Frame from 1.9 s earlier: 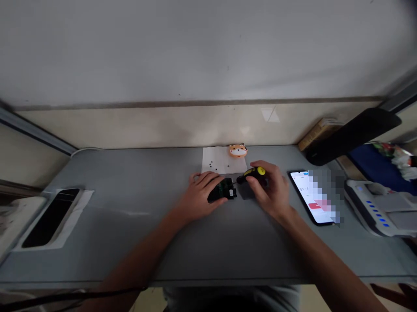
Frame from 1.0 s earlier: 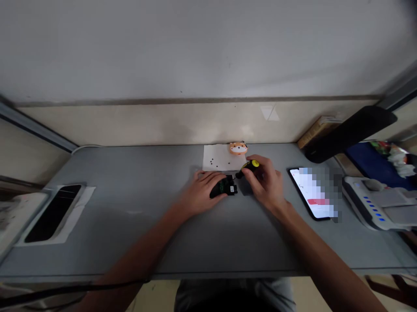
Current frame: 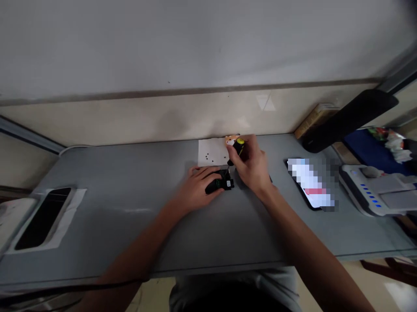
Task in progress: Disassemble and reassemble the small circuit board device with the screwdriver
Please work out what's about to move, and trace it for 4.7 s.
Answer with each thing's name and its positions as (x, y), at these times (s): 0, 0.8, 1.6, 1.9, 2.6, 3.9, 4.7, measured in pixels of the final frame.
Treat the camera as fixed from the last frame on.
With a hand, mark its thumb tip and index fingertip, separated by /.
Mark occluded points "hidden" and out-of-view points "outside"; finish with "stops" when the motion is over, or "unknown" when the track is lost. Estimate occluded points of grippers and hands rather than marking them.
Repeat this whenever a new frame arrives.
black and yellow screwdriver: (235, 152) (233, 155) (236, 155) (241, 155) (247, 154) (242, 156) (243, 158)
left hand: (221, 187)/(221, 180) (221, 187)/(221, 181) (221, 187)/(222, 181) (222, 187)/(220, 179) (217, 177)/(218, 178) (222, 187)/(222, 171) (223, 188)/(221, 180)
right hand: (227, 147)/(234, 144) (225, 157)/(225, 150) (228, 153)/(231, 147) (234, 151)/(237, 145) (247, 146)/(249, 143) (236, 151)/(239, 146) (235, 154)/(240, 148)

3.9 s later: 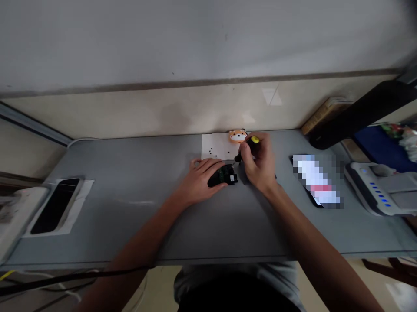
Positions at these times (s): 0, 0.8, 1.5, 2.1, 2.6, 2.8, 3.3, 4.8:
left hand: (226, 181)/(225, 165) (226, 182)/(225, 175) (220, 173)/(222, 174) (221, 173)/(222, 175) (225, 184)/(228, 165) (225, 184)/(228, 165) (226, 183)/(228, 166) (221, 173)/(222, 175)
right hand: (240, 145)/(244, 140) (240, 148)/(245, 142) (250, 144)/(251, 142) (250, 143)/(253, 142) (241, 149)/(245, 144) (239, 149)/(244, 144) (239, 149)/(243, 143) (246, 147)/(253, 148)

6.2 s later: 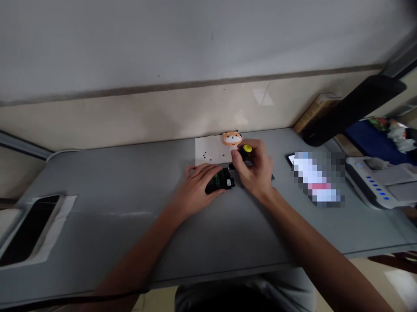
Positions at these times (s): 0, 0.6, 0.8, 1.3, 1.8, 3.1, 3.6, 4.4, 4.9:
black and yellow screwdriver: (241, 157) (243, 154) (243, 153) (244, 154) (245, 155) (245, 158) (255, 158) (245, 155) (243, 157)
left hand: (223, 188)/(223, 169) (223, 186)/(222, 178) stops
right hand: (231, 151)/(237, 149) (233, 145)/(238, 147) (233, 146)/(232, 144) (245, 141)/(241, 149) (251, 141)/(245, 153) (264, 133)/(244, 145) (250, 146)/(249, 158) (264, 132)/(237, 144) (259, 137)/(240, 146)

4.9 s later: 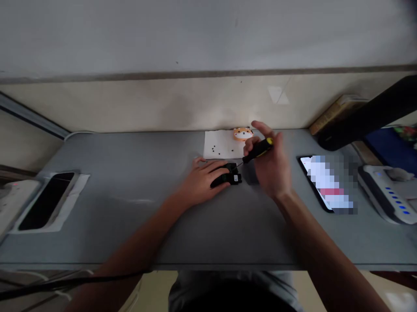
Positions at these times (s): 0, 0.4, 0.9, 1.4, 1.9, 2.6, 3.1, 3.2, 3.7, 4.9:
black and yellow screwdriver: (257, 151) (261, 150) (264, 154) (268, 155) (269, 154) (260, 152) (253, 149) (255, 150) (257, 149) (258, 146)
right hand: (278, 130)/(254, 140) (283, 128)/(260, 147) (278, 136)/(260, 149) (281, 138)/(260, 150) (274, 137)/(263, 148) (274, 136)/(259, 152) (256, 138)/(251, 145) (248, 136)/(253, 146) (249, 135)/(254, 145) (279, 120)/(254, 134)

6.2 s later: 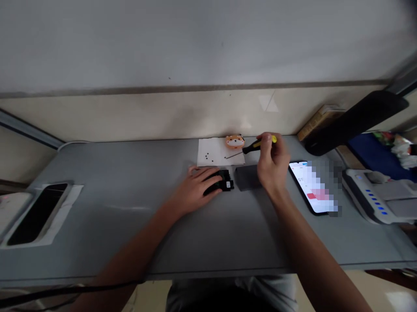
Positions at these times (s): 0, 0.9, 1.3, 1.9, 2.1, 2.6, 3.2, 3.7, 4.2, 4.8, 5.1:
black and yellow screwdriver: (254, 146) (239, 154) (236, 156) (228, 161) (228, 161) (227, 162) (211, 155) (210, 153) (228, 149) (240, 157) (239, 157)
left hand: (220, 188)/(222, 181) (207, 170)/(209, 171) (198, 164)/(205, 163) (200, 171)/(206, 175) (200, 171)/(206, 175) (200, 171)/(206, 175) (201, 171)/(206, 175) (201, 171)/(206, 174) (203, 174)/(207, 174) (219, 189)/(220, 176) (220, 188)/(222, 179)
right hand: (265, 135)/(254, 143) (251, 140)/(238, 149) (247, 143)/(237, 150) (235, 150)/(229, 156) (234, 151)/(228, 156) (232, 153)/(227, 156) (196, 147)/(211, 153) (215, 136)/(210, 142) (239, 132)/(233, 138) (246, 143)/(241, 152) (242, 145)/(238, 153)

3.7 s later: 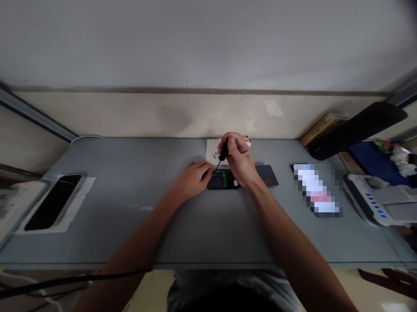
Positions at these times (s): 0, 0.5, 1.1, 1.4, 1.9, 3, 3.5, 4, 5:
black and yellow screwdriver: (224, 152) (242, 148) (253, 156) (252, 156) (250, 158) (256, 155) (258, 155) (261, 158) (258, 158)
left hand: (210, 169)/(215, 173) (212, 172)/(215, 173) (227, 187)/(228, 175) (228, 186)/(230, 177) stops
right hand: (232, 136)/(224, 141) (255, 133)/(246, 139) (260, 144)/(252, 151) (256, 145)/(250, 153) (252, 148)/(245, 155) (267, 140)/(254, 146) (271, 137)/(256, 151) (264, 141)/(257, 153) (256, 145)/(255, 156)

